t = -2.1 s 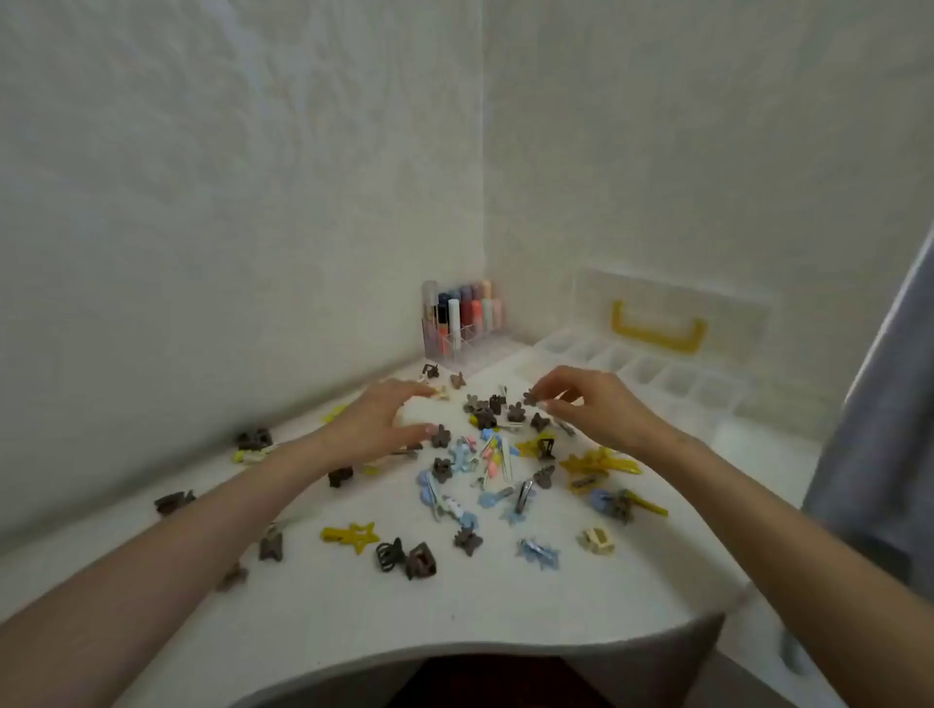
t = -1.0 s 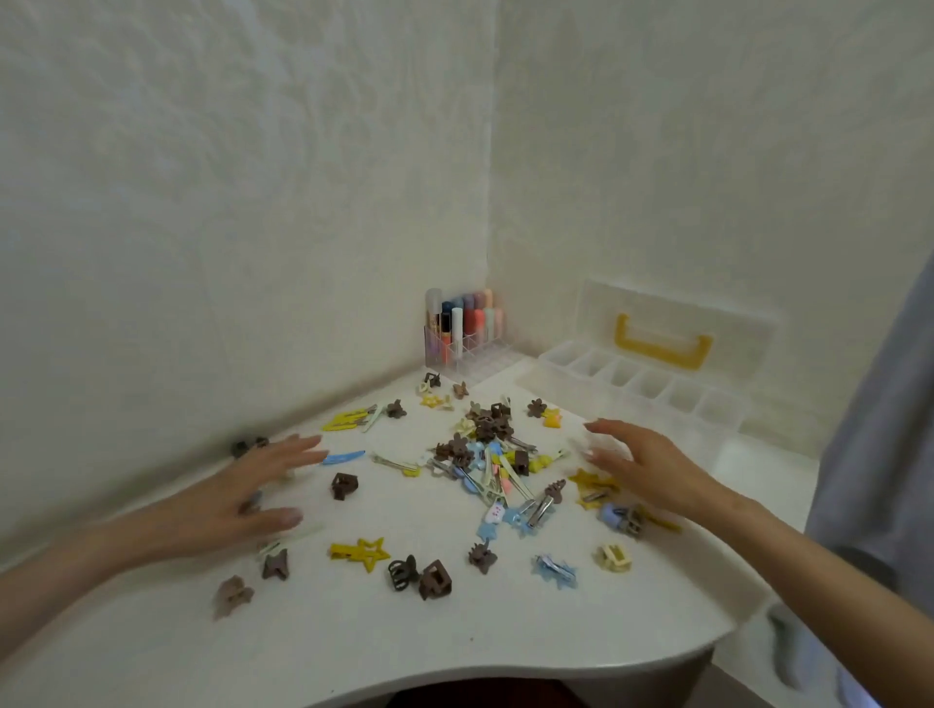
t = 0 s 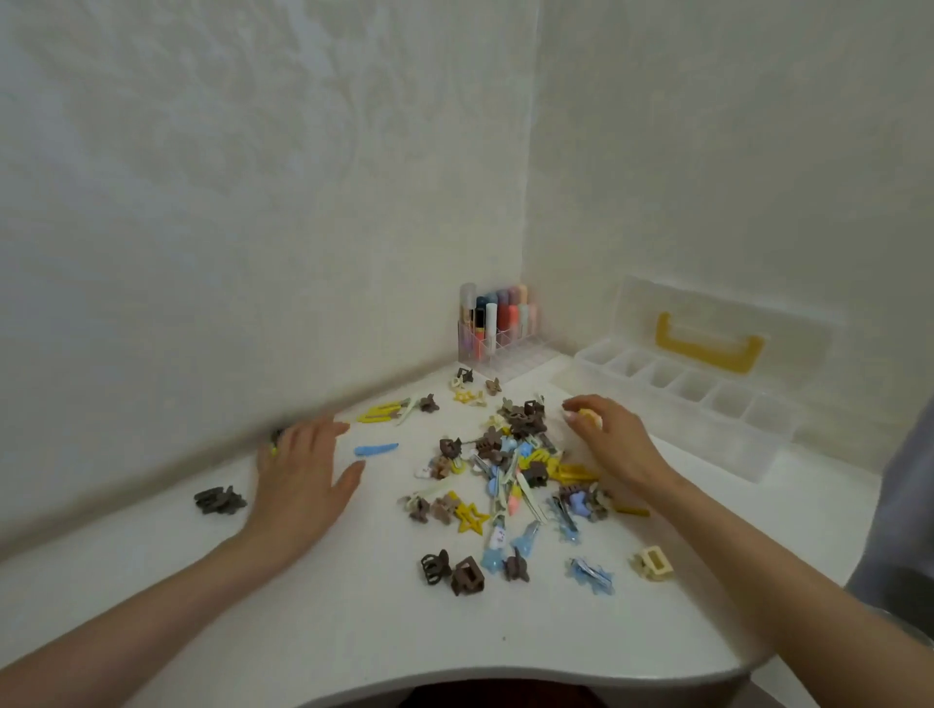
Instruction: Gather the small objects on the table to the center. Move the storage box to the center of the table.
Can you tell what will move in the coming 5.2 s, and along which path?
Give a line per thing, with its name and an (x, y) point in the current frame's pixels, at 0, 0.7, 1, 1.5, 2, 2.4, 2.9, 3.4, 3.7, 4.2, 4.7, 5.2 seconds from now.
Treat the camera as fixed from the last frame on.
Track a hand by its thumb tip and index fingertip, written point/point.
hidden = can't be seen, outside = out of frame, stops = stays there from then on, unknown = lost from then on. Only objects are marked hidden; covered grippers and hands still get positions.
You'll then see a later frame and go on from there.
clear storage box with yellow handle: (696, 377) (696, 377) (696, 377) (696, 377) (696, 377) (696, 377) (696, 377) (696, 377) (696, 377) (695, 376) (624, 364) (544, 351)
pile of assorted hair clips: (508, 474) (504, 473) (504, 478) (499, 471) (489, 475) (493, 481) (497, 488) (501, 485) (504, 494) (509, 510) stops
cream square claw clip: (654, 562) (654, 562) (654, 562) (654, 562) (612, 517) (583, 485) (586, 496) (586, 496) (598, 510) (606, 531) stops
left hand: (364, 457)/(343, 432) (420, 451)/(415, 426) (352, 424)/(326, 420) (467, 373)/(468, 372) (514, 386)/(521, 407) (488, 442)/(494, 388) (492, 564)/(491, 441) (499, 391)/(502, 398) (510, 404)/(537, 430) (494, 384)/(513, 410) (492, 394)/(494, 381) (472, 383)/(468, 367)
right hand: (566, 411)/(564, 402) (511, 416)/(505, 408) (566, 419)/(555, 413) (584, 439)/(570, 425) (551, 471)/(549, 429) (552, 397)/(548, 384) (519, 420)/(505, 426) (577, 390)/(540, 402) (562, 409)/(529, 420) (659, 422)/(661, 389) (627, 414)/(601, 389) (572, 403)/(537, 378)

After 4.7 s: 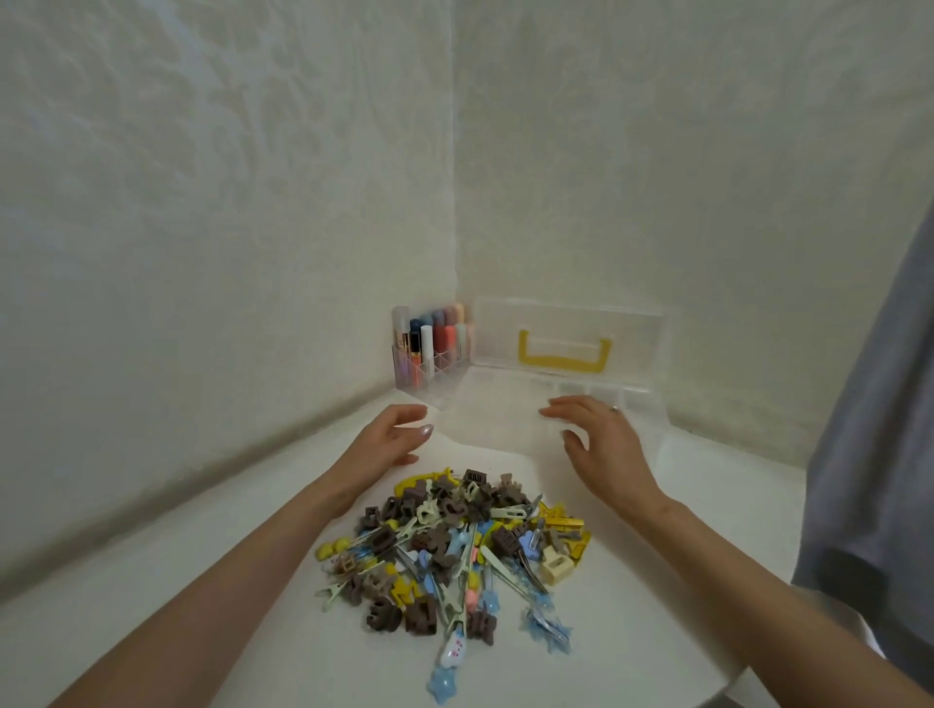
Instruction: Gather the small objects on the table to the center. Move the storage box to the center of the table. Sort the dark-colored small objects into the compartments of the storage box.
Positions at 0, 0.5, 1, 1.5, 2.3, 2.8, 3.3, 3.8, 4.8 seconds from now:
clear storage box with yellow handle: (562, 382) (481, 374) (477, 374) (476, 374) (473, 373) (465, 376) stops
small taupe claw clip: hidden (507, 484) (507, 484) (512, 458) (542, 429) stops
small dark brown claw clip: (474, 479) (474, 479) (474, 479) (474, 479) (474, 479) (473, 478) (479, 450) (510, 416) (512, 422)
left hand: (429, 426)/(431, 410) (408, 414)/(403, 397) (406, 417)/(398, 411) (404, 419)/(398, 411) (417, 417)/(412, 401) (465, 472)/(494, 464) (473, 452)/(493, 432) (498, 419)/(501, 402) (510, 497)/(520, 479)
right hand: (569, 434)/(542, 410) (515, 427)/(476, 403) (518, 418)/(495, 404) (509, 452)/(515, 456) (579, 381)/(578, 367) (566, 395)/(554, 405) (562, 392)/(557, 384) (510, 419)/(516, 410) (553, 383)/(546, 384)

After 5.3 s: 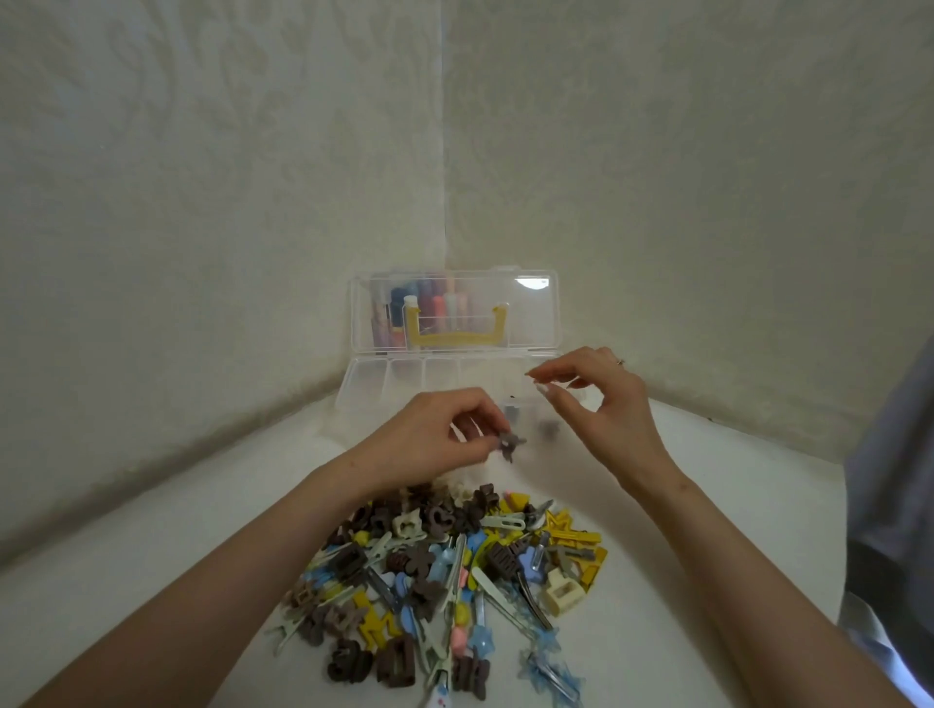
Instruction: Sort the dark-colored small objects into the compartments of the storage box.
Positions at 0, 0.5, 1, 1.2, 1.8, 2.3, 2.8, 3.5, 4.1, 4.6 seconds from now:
brown flower claw clip: (509, 444) (497, 396) (520, 380) (518, 379) (474, 399) stops
taupe flower claw clip: hidden hidden (487, 496) (487, 496) (485, 493) (488, 433) (514, 393) (491, 390) hidden hidden
small cream claw clip: hidden hidden hidden hidden hidden hidden (459, 489) (460, 481) (490, 419) (597, 363)
left hand: (499, 437)/(512, 431) (483, 387)/(487, 380) (475, 390)/(481, 368) (465, 379)/(470, 364) (489, 477)/(496, 467) (488, 419)/(491, 426) (472, 434)/(475, 430) (464, 459)/(470, 456) (478, 408)/(478, 391) (450, 460)/(460, 451)
right hand: (542, 385)/(532, 374) (506, 408)/(513, 388) (532, 388)/(533, 383) (531, 386)/(531, 382) (520, 371)/(519, 373) (517, 408)/(501, 402) (511, 403)/(510, 387) (486, 373)/(493, 355) (482, 428)/(487, 408) (586, 371)/(594, 368)

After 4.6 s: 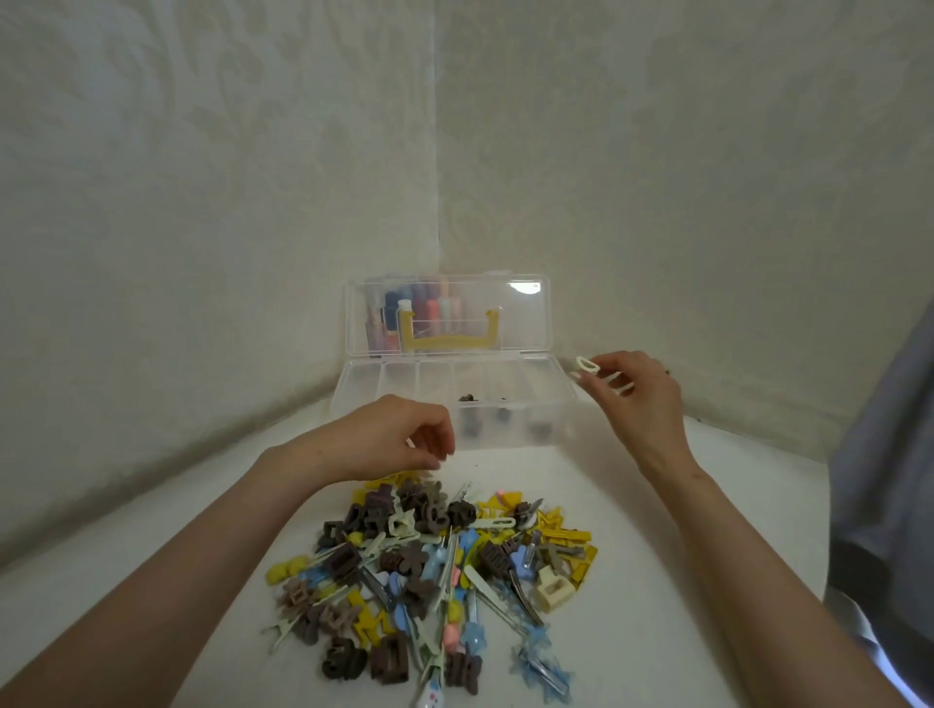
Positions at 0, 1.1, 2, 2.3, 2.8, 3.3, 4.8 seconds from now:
small cream claw clip: hidden (468, 426) (567, 366) hidden hidden hidden hidden
grey-beige flower claw clip: hidden hidden (442, 494) (451, 486) (474, 430) (504, 409) hidden
dark brown flower claw clip: (461, 514) (461, 514) (461, 514) (461, 514) (461, 514) (461, 514) (472, 413)
left hand: (443, 461)/(453, 452) (477, 432)/(478, 378) (442, 479)/(452, 479) (455, 469)/(454, 469) (468, 424)/(462, 416) (477, 482)/(472, 461) (466, 402)/(469, 397)
right hand: (577, 373)/(584, 370) (494, 428)/(482, 407) (571, 375)/(571, 368) (573, 369)/(569, 363) (475, 441)/(473, 415) (509, 405)/(509, 403) (488, 421)/(484, 399)

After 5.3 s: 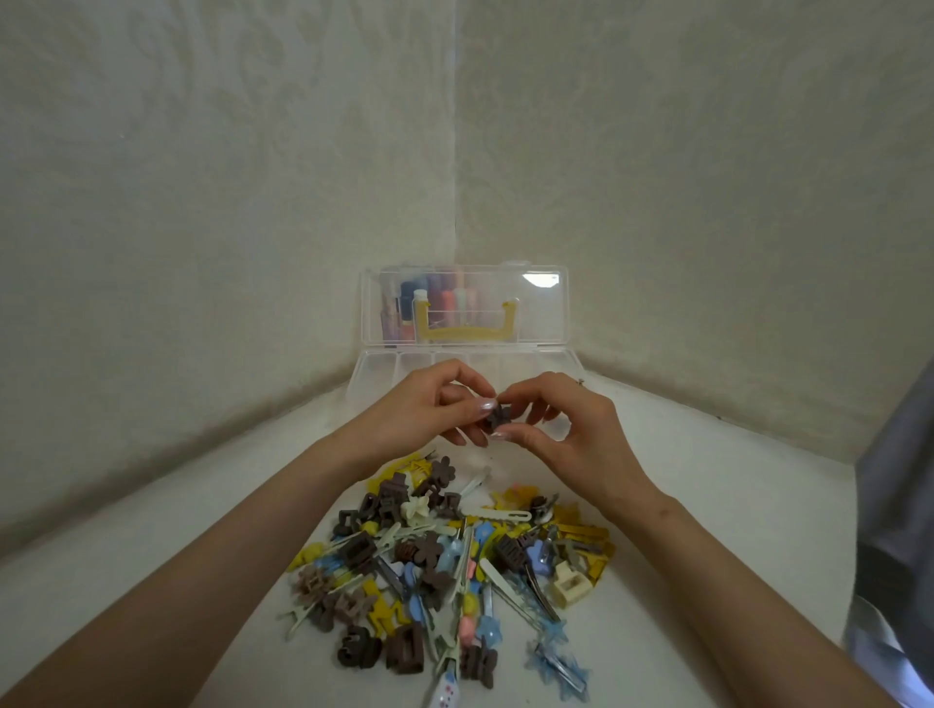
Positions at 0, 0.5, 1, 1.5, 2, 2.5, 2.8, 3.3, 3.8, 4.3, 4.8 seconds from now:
dark brown flower claw clip: (496, 416) (537, 383) (484, 389) (484, 389) (484, 389) (484, 389) (484, 389) hidden hidden hidden hidden
grey-brown flower claw clip: (441, 472) (441, 472) (441, 461) (453, 457) (489, 416) (542, 374) (499, 357) (484, 389) stops
small mauve-brown claw clip: hidden hidden hidden (449, 505) (449, 505) (449, 505) (449, 505) (448, 505) (483, 429) (490, 429) (565, 369)
brown rectangular claw clip: hidden hidden hidden hidden hidden hidden hidden hidden (464, 448) (491, 479) (491, 479)
left hand: (492, 401)/(494, 396) (453, 435)/(454, 423) (454, 459)/(447, 442) (462, 446)/(452, 448) (488, 400)/(480, 413) (476, 421)/(470, 426) (479, 452)/(471, 446) (462, 506)/(462, 480) (480, 435)/(490, 424) (484, 443)/(491, 421) (485, 474)/(502, 452)
right hand: (496, 424)/(497, 400) (533, 389)/(545, 381) (490, 370)/(502, 358) (515, 397)/(514, 402) (486, 429)/(494, 405) (542, 387)/(547, 375) (493, 370)/(505, 355) (522, 395)/(513, 394) (499, 421)/(494, 404) (486, 442)/(499, 416) (563, 380)/(574, 367)

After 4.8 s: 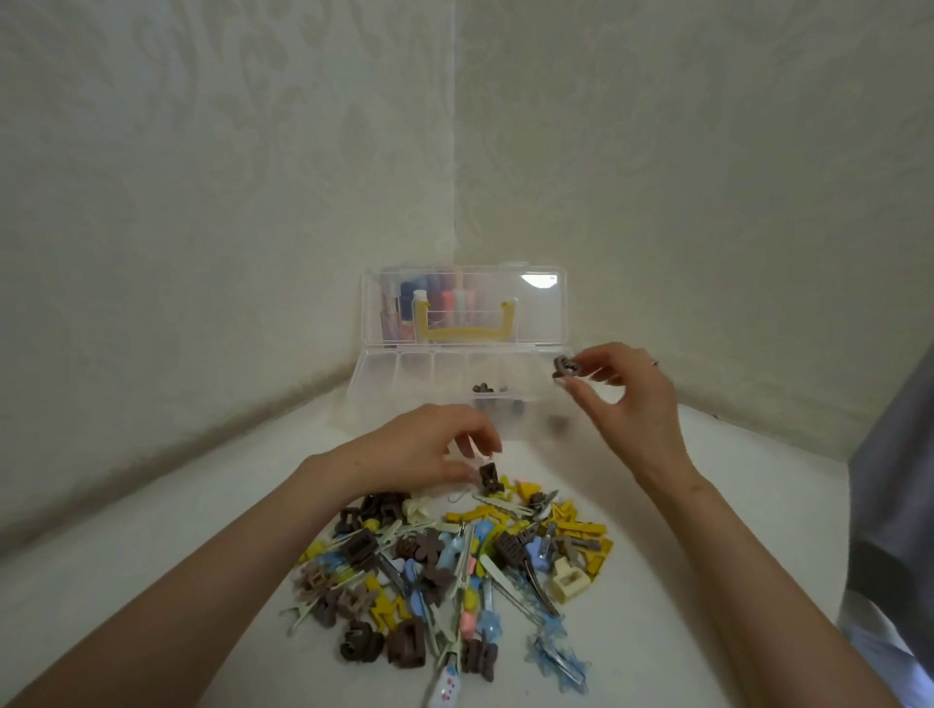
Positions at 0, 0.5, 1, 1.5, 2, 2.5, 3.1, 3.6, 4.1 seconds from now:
small mauve-brown claw clip: (563, 368) (559, 408) hidden hidden hidden hidden hidden hidden hidden
brown rectangular claw clip: (489, 477) (490, 481) (498, 414) (526, 388) (541, 360) hidden hidden hidden hidden
small dark claw clip: (537, 501) (537, 501) (537, 501) (537, 501) (537, 501) (537, 501) (514, 461) (510, 431) (587, 377)
left hand: (485, 472)/(502, 450) (493, 484)/(509, 471) (496, 417)/(494, 420) (485, 405)/(484, 420) (481, 409)/(480, 420) (529, 493)/(556, 476) (521, 455)/(509, 450) (507, 432)/(506, 420) (464, 379)/(469, 384)
right hand: (561, 379)/(572, 366) (567, 374)/(575, 361) (497, 423)/(503, 388) (522, 400)/(529, 382) (532, 364)/(546, 354) (550, 359)/(544, 354) (554, 409)/(537, 404) (512, 437)/(519, 420) (594, 385)/(597, 379)

